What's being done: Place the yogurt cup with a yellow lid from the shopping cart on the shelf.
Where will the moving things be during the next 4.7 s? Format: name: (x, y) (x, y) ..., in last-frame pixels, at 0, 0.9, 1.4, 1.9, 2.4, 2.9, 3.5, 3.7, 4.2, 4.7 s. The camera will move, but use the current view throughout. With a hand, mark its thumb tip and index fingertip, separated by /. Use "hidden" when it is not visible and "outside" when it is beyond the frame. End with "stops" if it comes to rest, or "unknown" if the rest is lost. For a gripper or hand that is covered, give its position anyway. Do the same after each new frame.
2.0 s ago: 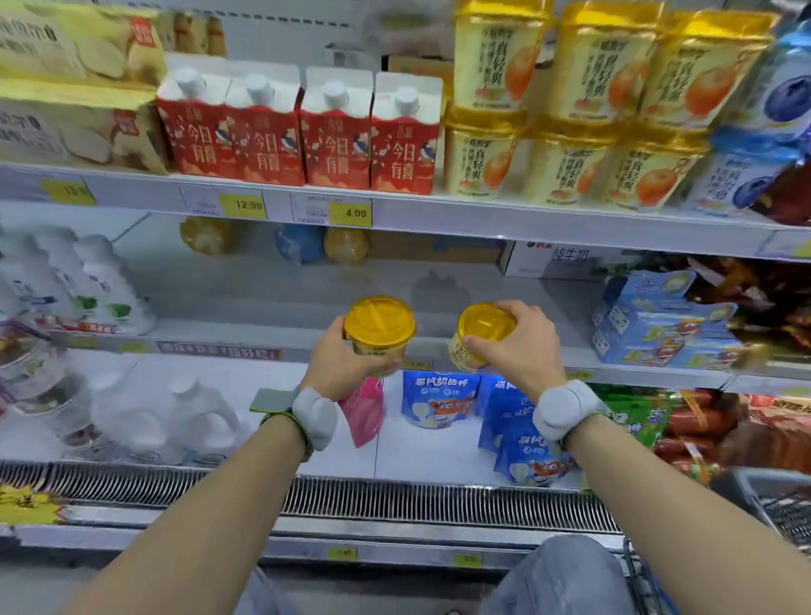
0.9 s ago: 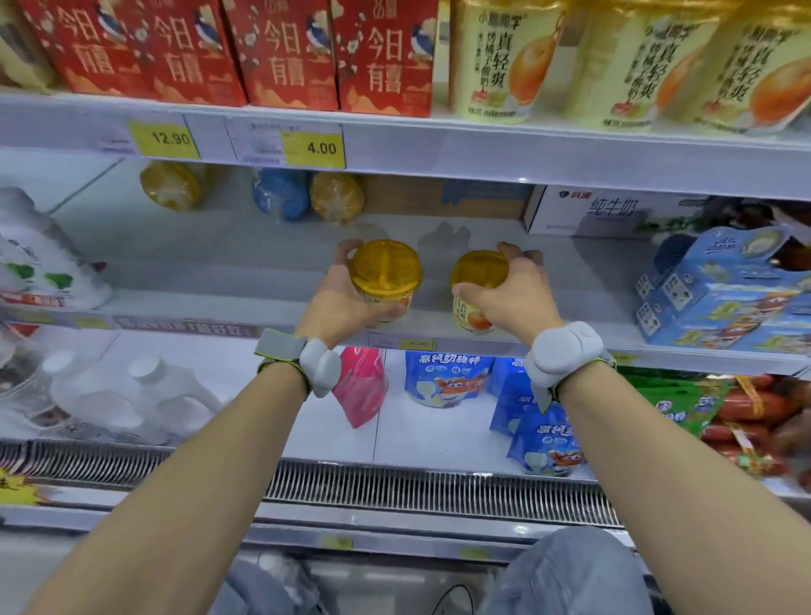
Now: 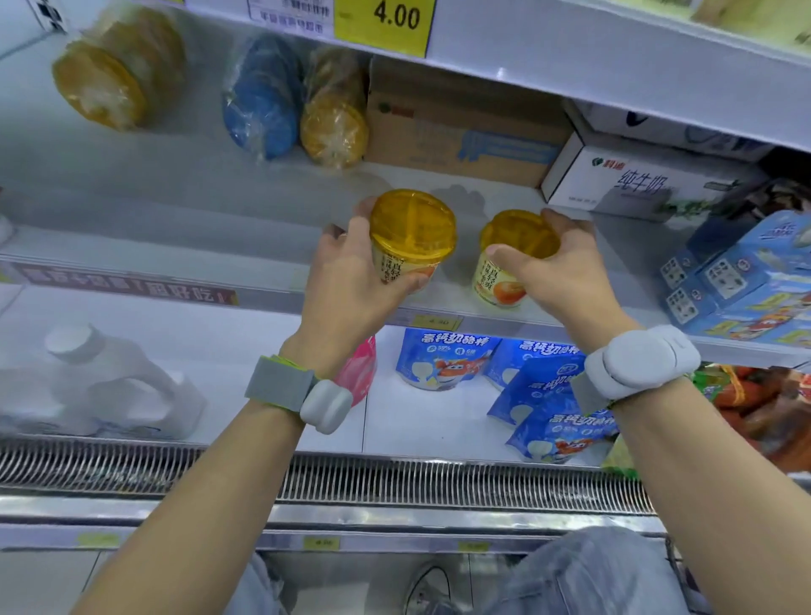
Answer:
yellow-lidded yogurt cup: (411, 237) (409, 238) (406, 244) (407, 256) (407, 258) stops
yellow-lidded yogurt cup: (513, 256) (502, 198) (430, 172) (420, 171) (426, 171) (424, 173) (424, 173) (425, 172) (426, 169) (425, 184)
left hand: (427, 276)/(375, 206) (422, 274)/(375, 201) (420, 271)/(378, 191) (390, 232)/(378, 189) (394, 234)/(381, 188) (404, 240)/(382, 191) (404, 241)/(381, 194) (404, 240)/(381, 195) (403, 240)/(378, 193) (385, 280)/(367, 224)
right hand: (491, 241)/(542, 207) (486, 190)/(557, 160) (411, 179)/(478, 126) (401, 182)/(464, 133) (405, 216)/(455, 171) (415, 220)/(440, 183) (419, 223)/(438, 189) (420, 223)/(441, 190) (426, 226)/(445, 193) (435, 263)/(472, 216)

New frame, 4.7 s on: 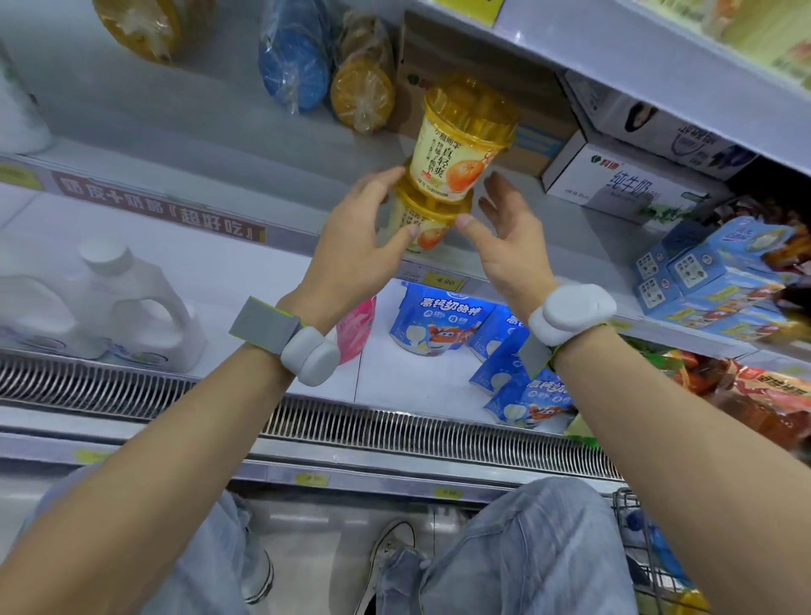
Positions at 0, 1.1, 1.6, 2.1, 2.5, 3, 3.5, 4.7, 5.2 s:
left hand: (411, 230)/(400, 178) outside outside outside outside outside outside outside outside
right hand: (455, 222)/(489, 186) outside outside outside outside outside outside outside/(780, 613) outside

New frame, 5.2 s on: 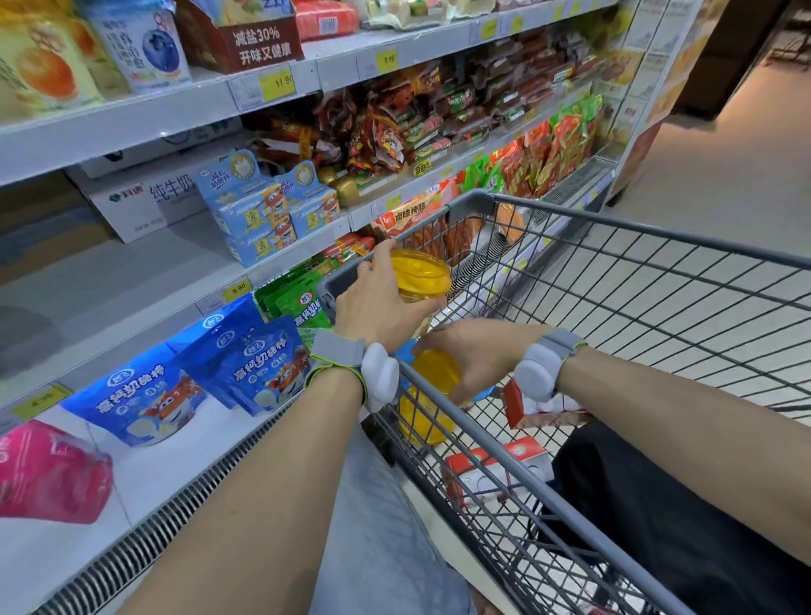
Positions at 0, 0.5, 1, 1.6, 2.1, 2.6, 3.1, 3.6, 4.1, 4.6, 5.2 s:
yellow-lidded yogurt cup: (418, 281) (314, 237) (29, 309) outside outside outside outside outside outside (1, 269) (4, 268)
yellow-lidded yogurt cup: (433, 377) (447, 262) (158, 283) (12, 316) (21, 305) (63, 296) (55, 322) (51, 313) (56, 314) stops
left hand: (447, 293)/(396, 239) (333, 222)/(276, 197) (69, 297)/outside outside outside (5, 315)/outside (18, 269)/outside (8, 273)/outside (39, 274)/outside (37, 277)/outside (28, 278)/outside
right hand: (447, 402)/(418, 347) (435, 282)/(420, 212) (135, 269)/(170, 218) outside/(49, 262) outside/(3, 276) (55, 333)/(65, 276) (51, 345)/(78, 279) (33, 334)/(84, 268) (47, 338)/(89, 268) (47, 346)/(85, 272) (52, 346)/(87, 274)

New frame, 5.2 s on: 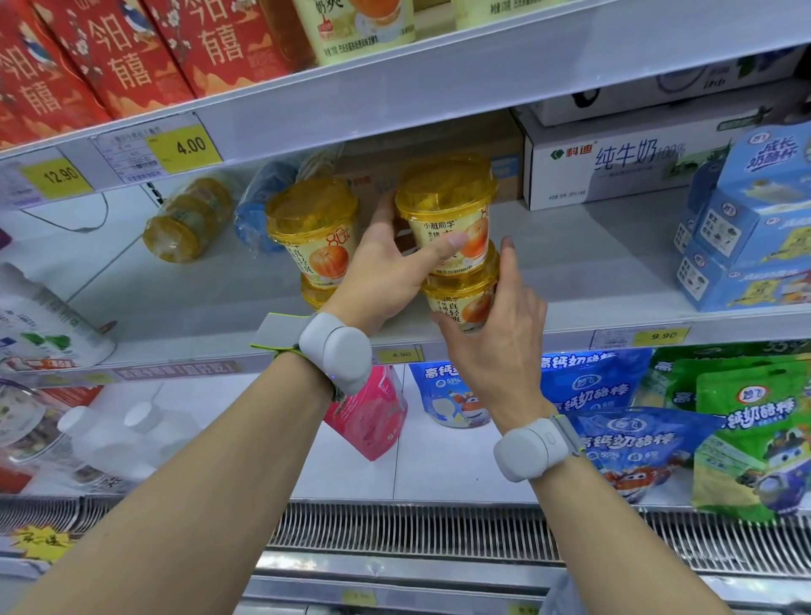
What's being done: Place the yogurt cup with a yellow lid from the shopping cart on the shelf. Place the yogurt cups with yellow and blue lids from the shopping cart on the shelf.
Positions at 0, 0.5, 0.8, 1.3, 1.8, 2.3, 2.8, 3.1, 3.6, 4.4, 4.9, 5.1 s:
yellow-lidded yogurt cup: (449, 213) (448, 213) (447, 211) (445, 213) (426, 216) (418, 220) (424, 227) stops
yellow-lidded yogurt cup: (463, 293) (464, 293) (464, 293) (457, 290) (441, 295) (428, 297) (430, 297) (437, 298) stops
left hand: (461, 232)/(413, 189) (459, 233)/(411, 193) (460, 250)/(397, 185) (367, 208)/(356, 169) (365, 177)/(355, 181) (367, 173)/(363, 183) (363, 182)/(357, 202) (359, 185)/(353, 201) (360, 188)/(344, 200) outside outside outside
right hand: (435, 311)/(506, 244) (438, 314)/(505, 246) (438, 313)/(504, 247) (438, 314)/(498, 249) (419, 318)/(474, 252) (410, 319)/(462, 255) (419, 322)/(467, 264) (423, 328)/(473, 277) (492, 376)/(535, 321) outside outside outside

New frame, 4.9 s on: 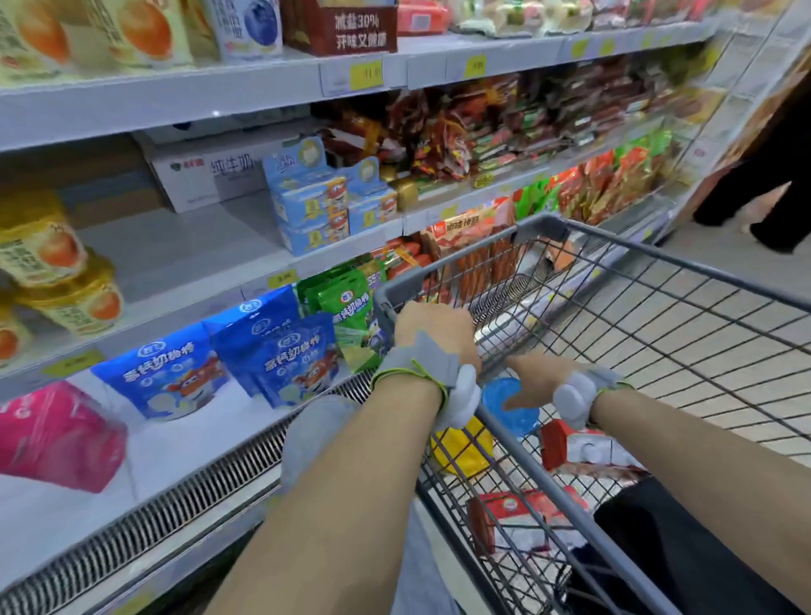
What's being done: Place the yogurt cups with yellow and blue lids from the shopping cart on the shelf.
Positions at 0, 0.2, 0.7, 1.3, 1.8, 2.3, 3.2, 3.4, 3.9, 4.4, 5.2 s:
yellow-lidded yogurt cup: (463, 446) (463, 446) (463, 446) (463, 446) (457, 443) (503, 384) (490, 312) (491, 312) (493, 296) (372, 269) (57, 325)
blue-lidded yogurt cup: (509, 407) (509, 407) (499, 407) (507, 391) (524, 401) (524, 401) (515, 395) (512, 397) (546, 337) (484, 169) (178, 255)
left hand: (464, 350)/(448, 356) (458, 341)/(448, 349) (457, 341)/(450, 347) (453, 341)/(451, 343) (451, 339)/(447, 345) (465, 339)/(448, 343) (515, 332)/(453, 317) (515, 329)/(454, 320) (521, 313)/(454, 300) (411, 269)/(389, 256) (145, 322)/(122, 309)
right hand: (505, 406)/(509, 370) (484, 401)/(488, 394) (505, 423)/(505, 390) (497, 406)/(512, 379) (474, 445)/(460, 405) (504, 371)/(500, 343) (507, 413)/(531, 388) (506, 416)/(523, 383) (536, 323)/(557, 302) (500, 105)/(510, 122) (210, 212)/(227, 223)

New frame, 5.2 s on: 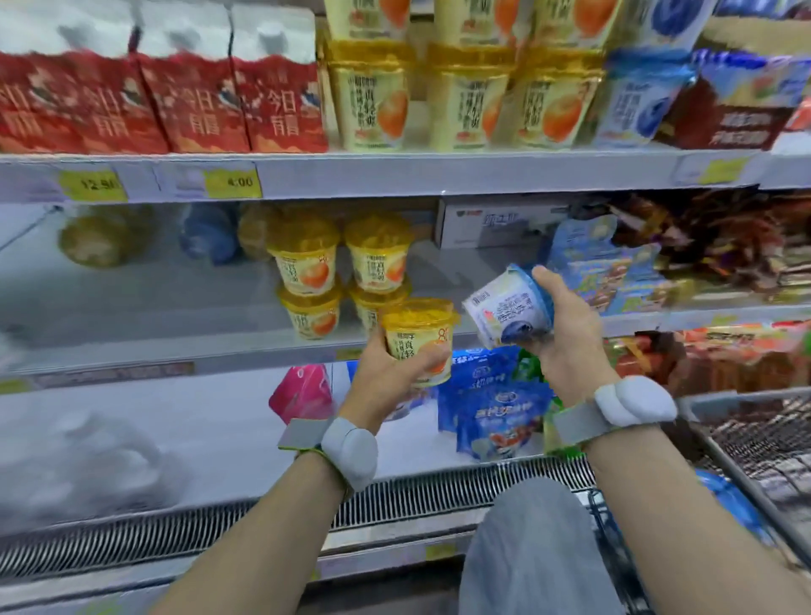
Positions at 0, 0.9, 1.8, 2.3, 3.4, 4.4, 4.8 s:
yellow-lidded yogurt cup: (419, 340) (465, 286) (470, 287) (496, 292) stops
blue-lidded yogurt cup: (509, 307) (520, 288) (519, 289) (522, 289) (503, 231) (478, 238) (473, 242)
left hand: (447, 351)/(423, 329) (477, 308)/(443, 282) (469, 315)/(440, 292) (460, 302)/(457, 297) (518, 249)/(473, 201) (488, 230)/(454, 205) (483, 232)/(447, 205)
right hand: (529, 272)/(523, 280) (500, 285)/(532, 266) (494, 300)/(539, 270) (497, 296)/(543, 270) (490, 276)/(519, 235) (489, 275)/(473, 245) (476, 282)/(470, 246)

